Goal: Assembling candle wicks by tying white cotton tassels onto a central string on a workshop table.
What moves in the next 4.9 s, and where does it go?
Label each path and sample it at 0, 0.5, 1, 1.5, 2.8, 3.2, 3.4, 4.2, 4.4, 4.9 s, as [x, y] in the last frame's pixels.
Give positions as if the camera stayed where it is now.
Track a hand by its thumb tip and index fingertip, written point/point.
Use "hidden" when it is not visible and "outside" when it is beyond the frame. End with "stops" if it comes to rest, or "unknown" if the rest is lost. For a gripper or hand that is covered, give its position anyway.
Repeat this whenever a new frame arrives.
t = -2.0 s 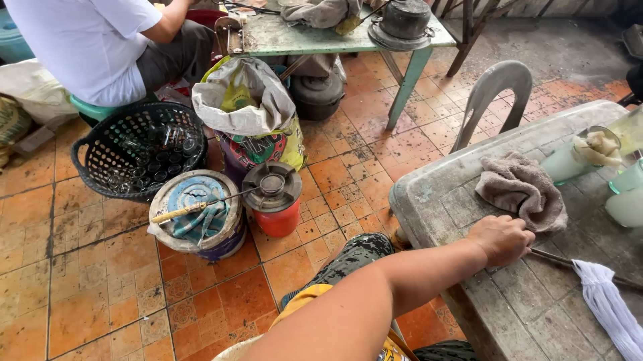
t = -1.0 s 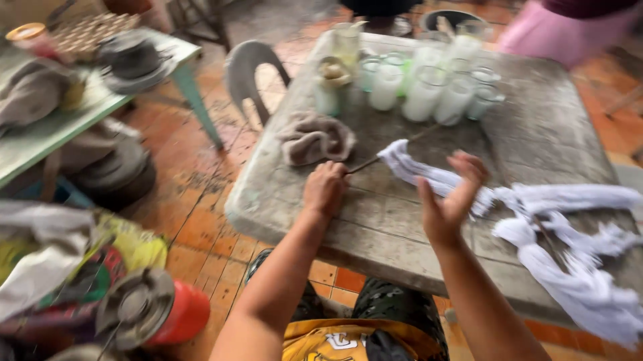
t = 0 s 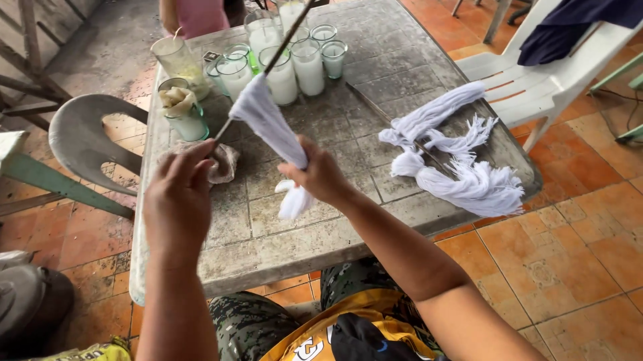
wooden stick: [256, 82] [277, 134] [276, 144] [273, 147] [267, 164] stops
white wick tassel tied to a stick: [276, 130] [313, 175] [306, 174] stops
small loose bundle of white strings: [460, 141] [460, 141] [460, 141] [448, 136] [224, 182] [296, 209] [289, 207] [305, 209] [277, 211] [317, 208]
left hand: [212, 165]/[214, 146] [241, 181]/[242, 172] [238, 191]/[237, 184] [249, 182]/[244, 175] [209, 147]/[214, 145] [254, 219]/[247, 206] [236, 228]/[233, 224] [261, 228]/[257, 222] [234, 224]/[235, 222] [255, 215]/[251, 205]
right hand: [279, 168]/[286, 148] [376, 189]/[373, 176] [443, 168]/[444, 160] [448, 154]/[444, 151] [336, 201]/[329, 175] [343, 169]/[331, 161] [314, 203]/[305, 188] [279, 241]/[247, 202] [281, 222]/[257, 203] [379, 198]/[361, 159]

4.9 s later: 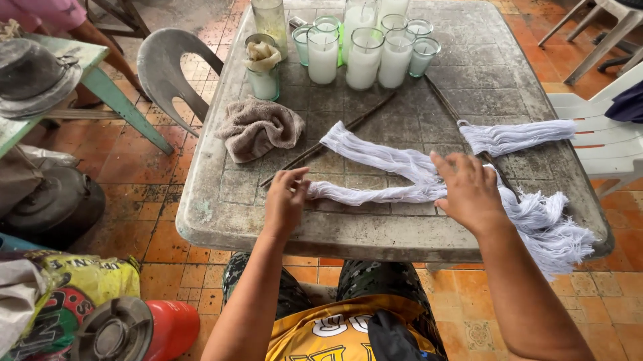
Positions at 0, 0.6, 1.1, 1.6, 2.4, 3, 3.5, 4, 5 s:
small loose bundle of white strings: [374, 195] [385, 195] [380, 200] [412, 191] [432, 201] stops
single white wick string: hidden hidden [257, 188] [199, 206] [314, 209] [297, 219] [320, 189] [341, 185] [336, 189]
left hand: [310, 184]/[308, 172] [310, 187]/[306, 186] [191, 177]/[196, 185] [253, 189]/[255, 188] [329, 213]/[326, 211] [294, 191]/[292, 207] [278, 194]/[276, 207] [305, 208]/[304, 204] [287, 187]/[280, 188]
right hand: [433, 204]/[428, 161] [335, 210]/[331, 183] [361, 217]/[370, 185] [414, 199]/[418, 181] [334, 200]/[334, 201] [355, 187]/[346, 174] [358, 187]/[358, 189] [380, 178]/[380, 180] [381, 176]/[381, 177]

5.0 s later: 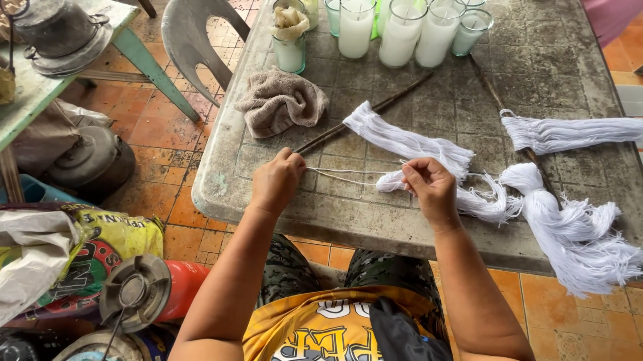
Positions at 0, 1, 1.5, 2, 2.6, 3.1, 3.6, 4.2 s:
single white wick string: [357, 175] [359, 193] [360, 192] [356, 191] [355, 190] [356, 186] [371, 175] [327, 194]
dark blue patterned cloth: [399, 332] hidden hidden outside [160, 206] outside [195, 11] [190, 23]
right hand: [407, 167]/[407, 167] [416, 165]/[423, 169] [417, 162]/[424, 166] [415, 164]/[418, 167] [420, 166]/[423, 167] [417, 168]/[421, 165] [407, 163]/[408, 161] [416, 171]/[412, 168]

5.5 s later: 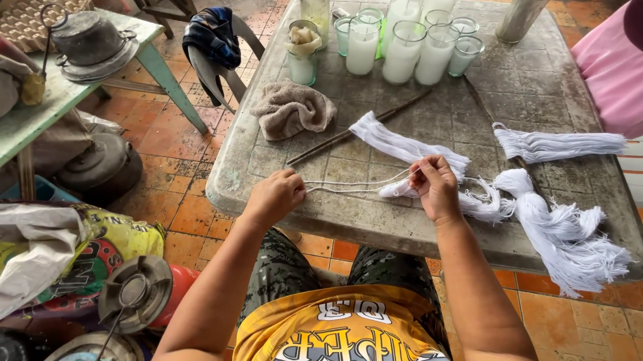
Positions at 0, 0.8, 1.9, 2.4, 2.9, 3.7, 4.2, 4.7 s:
single white wick string: [357, 186] [364, 182] [368, 188] [364, 183] [368, 194] [381, 193] [422, 210] [486, 238]
left hand: [306, 193]/[299, 191] [306, 187]/[302, 187] [369, 190]/[369, 189] [359, 181]/[358, 179] [364, 193]/[362, 193] [370, 194]/[371, 192] [389, 211]/[389, 204] [386, 187]/[381, 187]
right hand: [423, 160]/[424, 163] [437, 158]/[432, 160] [376, 187]/[375, 189] [366, 188]/[366, 187] [371, 187]/[370, 188] [398, 189]/[391, 203] [530, 181]/[502, 158] [415, 195]/[413, 194]

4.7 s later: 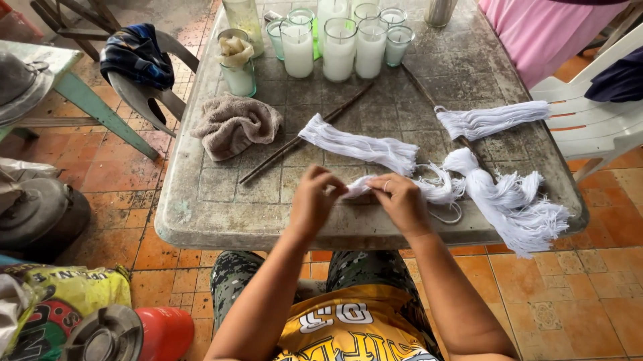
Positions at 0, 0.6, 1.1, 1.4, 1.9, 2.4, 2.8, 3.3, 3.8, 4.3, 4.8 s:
single white wick string: [442, 217] [385, 198] [379, 195] [352, 199] [352, 199] [354, 198] [351, 199] [358, 192] [396, 193] stops
single white wick string: hidden [221, 190] [308, 185] [298, 177] [318, 179] [316, 191] [307, 176] [308, 177] [334, 189] [333, 196] [349, 184]
left hand: [341, 184]/[336, 186] [271, 185]/[264, 182] [287, 187]/[283, 200] [245, 191]/[235, 198] [305, 197]/[299, 194] [266, 221]/[264, 223] [250, 186]/[244, 188] [248, 184]/[243, 184] [340, 188]/[340, 183] [357, 192]/[358, 191] [343, 181]/[344, 184]
right hand: [370, 188]/[368, 187] [297, 198]/[295, 175] [331, 169]/[330, 171] [365, 158]/[360, 161] [370, 157]/[363, 160] [380, 155]/[375, 157] [370, 157]/[366, 160] [362, 165]/[364, 168] [340, 183]/[337, 181] [348, 182]/[347, 183] [351, 175]/[349, 176]

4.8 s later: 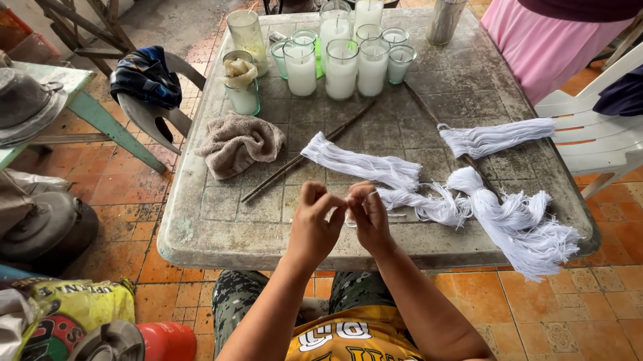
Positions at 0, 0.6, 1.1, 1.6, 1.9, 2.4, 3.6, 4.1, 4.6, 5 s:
single white wick string: [348, 209] [346, 204] [348, 216] [517, 198] [388, 196] [385, 198] [386, 198] [404, 186] [337, 206] [362, 230]
single white wick string: hidden hidden hidden hidden hidden hidden hidden [222, 189] [246, 205] [332, 196]
left hand: [341, 206]/[342, 209] [342, 202]/[340, 199] [350, 210]/[351, 211] [349, 207]/[348, 205] [359, 206]/[353, 205] [333, 205]/[331, 203] [350, 199]/[348, 198] [161, 168]/[165, 171] [320, 210]/[316, 202] [310, 208]/[319, 210]
right hand: [350, 200]/[349, 200] [361, 192]/[354, 200] [337, 244]/[329, 195] [492, 174]/[495, 161] [368, 204]/[368, 190] [372, 205]/[367, 198] [370, 207]/[368, 196] [384, 199]/[390, 176] [314, 220]/[315, 219] [362, 180]/[352, 185]

